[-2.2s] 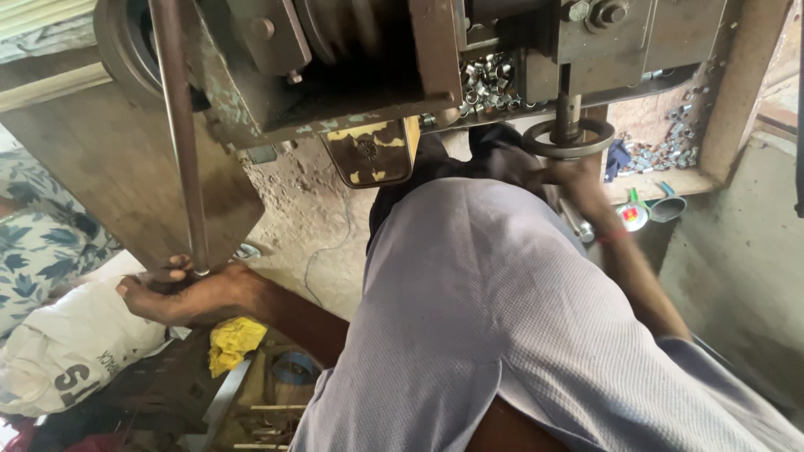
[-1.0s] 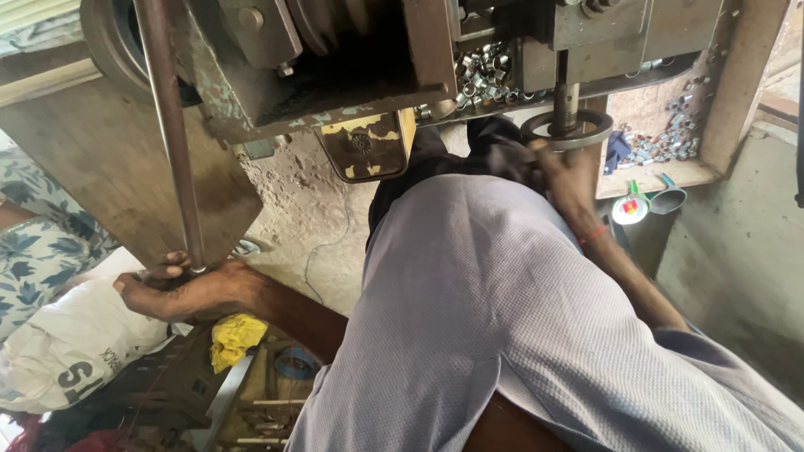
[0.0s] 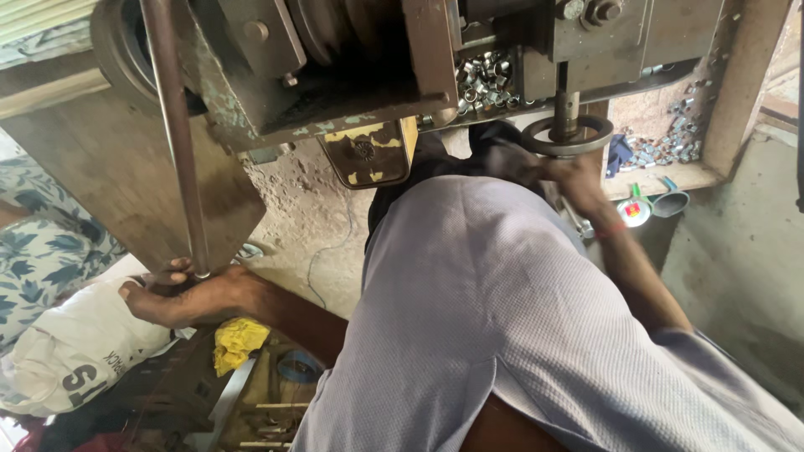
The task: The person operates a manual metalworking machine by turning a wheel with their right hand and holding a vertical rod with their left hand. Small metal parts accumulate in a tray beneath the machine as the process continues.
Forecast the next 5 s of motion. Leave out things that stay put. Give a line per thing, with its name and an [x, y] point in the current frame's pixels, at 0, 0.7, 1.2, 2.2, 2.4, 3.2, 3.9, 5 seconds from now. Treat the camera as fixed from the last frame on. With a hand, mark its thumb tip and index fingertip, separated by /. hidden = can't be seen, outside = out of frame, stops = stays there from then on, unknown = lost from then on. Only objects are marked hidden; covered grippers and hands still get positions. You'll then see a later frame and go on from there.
long steel lever rod: [180, 133] [177, 137] [183, 139] [177, 141] [180, 134] [209, 139] [182, 129] [185, 125]
left hand: [121, 293]/[152, 284] [125, 294]/[132, 275] [132, 294]/[143, 278] [129, 302]/[130, 281] [135, 289]/[133, 269] [213, 269]/[175, 287] [124, 299]/[133, 273] [137, 297]/[135, 272]
right hand: [550, 161]/[541, 159] [642, 117]/[584, 124] [602, 132]/[574, 141] [525, 151]/[522, 149] [572, 161]/[562, 154] [528, 147]/[522, 134] [571, 160]/[561, 161] [652, 119]/[593, 143]

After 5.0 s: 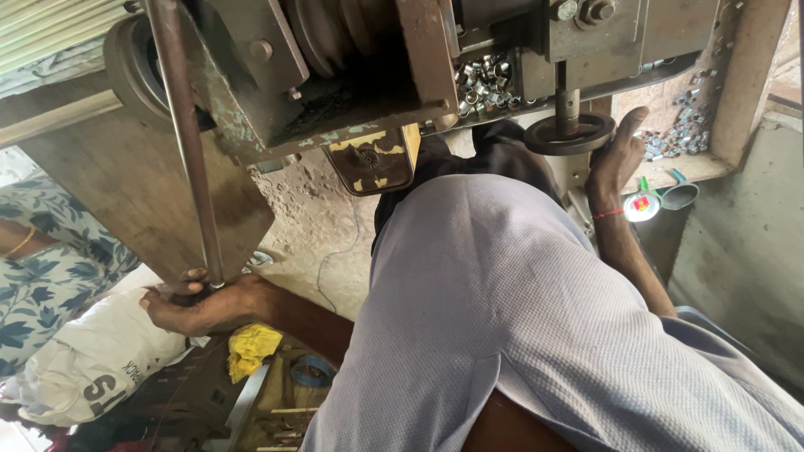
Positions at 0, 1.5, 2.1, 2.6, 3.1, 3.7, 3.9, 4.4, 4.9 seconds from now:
long steel lever rod: [190, 143] [214, 151] [223, 156] [224, 150] [202, 146] [184, 135] [185, 134] [187, 134] [192, 137]
left hand: [149, 311]/[146, 287] [222, 283]/[190, 303] [235, 281]/[203, 303] [222, 284]/[197, 285] [171, 323]/[164, 297] [143, 312]/[145, 291] [141, 313]/[140, 289] [152, 312]/[146, 289] [145, 310]/[148, 288]
right hand: [648, 116]/[591, 141] [525, 147]/[529, 135] [541, 143]/[522, 133] [539, 141]/[531, 135] [515, 154]/[509, 143] [582, 144]/[570, 138] [534, 162]/[522, 159] [541, 161]/[537, 164] [636, 122]/[584, 136]

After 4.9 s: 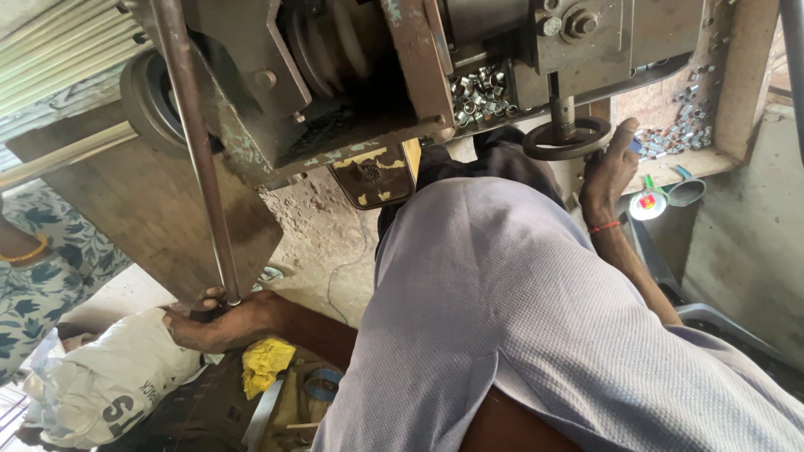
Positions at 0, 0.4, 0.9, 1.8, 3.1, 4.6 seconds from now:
right hand: [636, 122]/[586, 138] [646, 117]/[590, 135] [646, 115]/[590, 133] [544, 130]/[542, 128] [523, 159]/[518, 166] [645, 121]/[602, 153]

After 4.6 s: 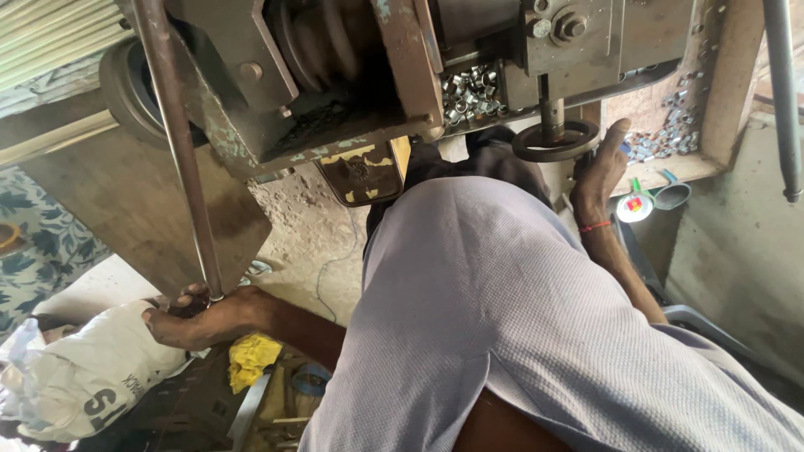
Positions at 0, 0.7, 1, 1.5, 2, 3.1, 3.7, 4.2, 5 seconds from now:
round metal handwheel: [555, 141] [552, 143] [553, 143] [549, 144] [554, 147] [556, 137] [554, 136] [560, 138] [622, 222]
long steel lever rod: [185, 153] [179, 150] [178, 148] [169, 150] [178, 143] [245, 185] [221, 172] [209, 166] [349, 97]
left hand: [147, 323]/[144, 305] [142, 318]/[146, 304] [143, 317]/[147, 304] [140, 322]/[145, 305] [143, 315]/[145, 297] [259, 297]/[240, 314] [199, 315]/[199, 297] [181, 318]/[181, 303] [231, 189]/[229, 182]
right hand: [632, 126]/[589, 157] [632, 119]/[577, 143] [631, 114]/[576, 138] [625, 114]/[567, 129] [546, 166]/[542, 165] [568, 151]/[567, 138] [564, 149]/[557, 140] [527, 176]/[515, 168] [556, 212]/[560, 213]

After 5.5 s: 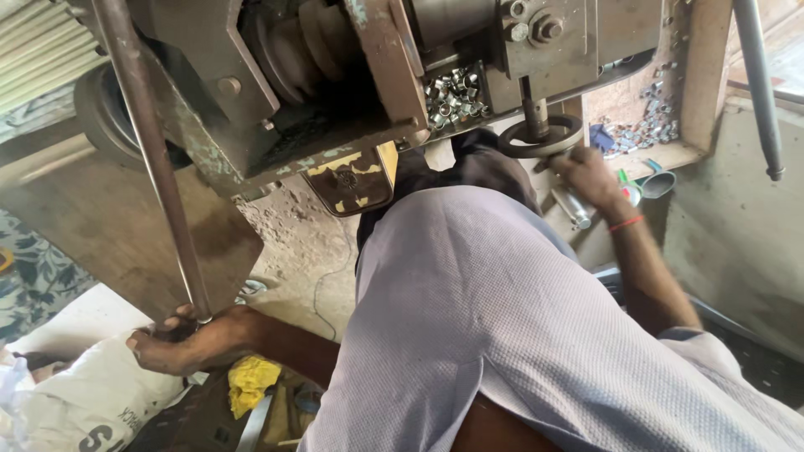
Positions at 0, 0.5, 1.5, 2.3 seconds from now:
long steel lever rod: [163, 176] [167, 167] [167, 156] [166, 148]
left hand: [130, 350]/[139, 326] [132, 340]/[140, 318] [130, 327]/[136, 309] [125, 321]/[134, 301]
right hand: [550, 159]/[540, 154] [567, 160]/[555, 168] [614, 134]/[567, 155] [545, 156]/[536, 164]

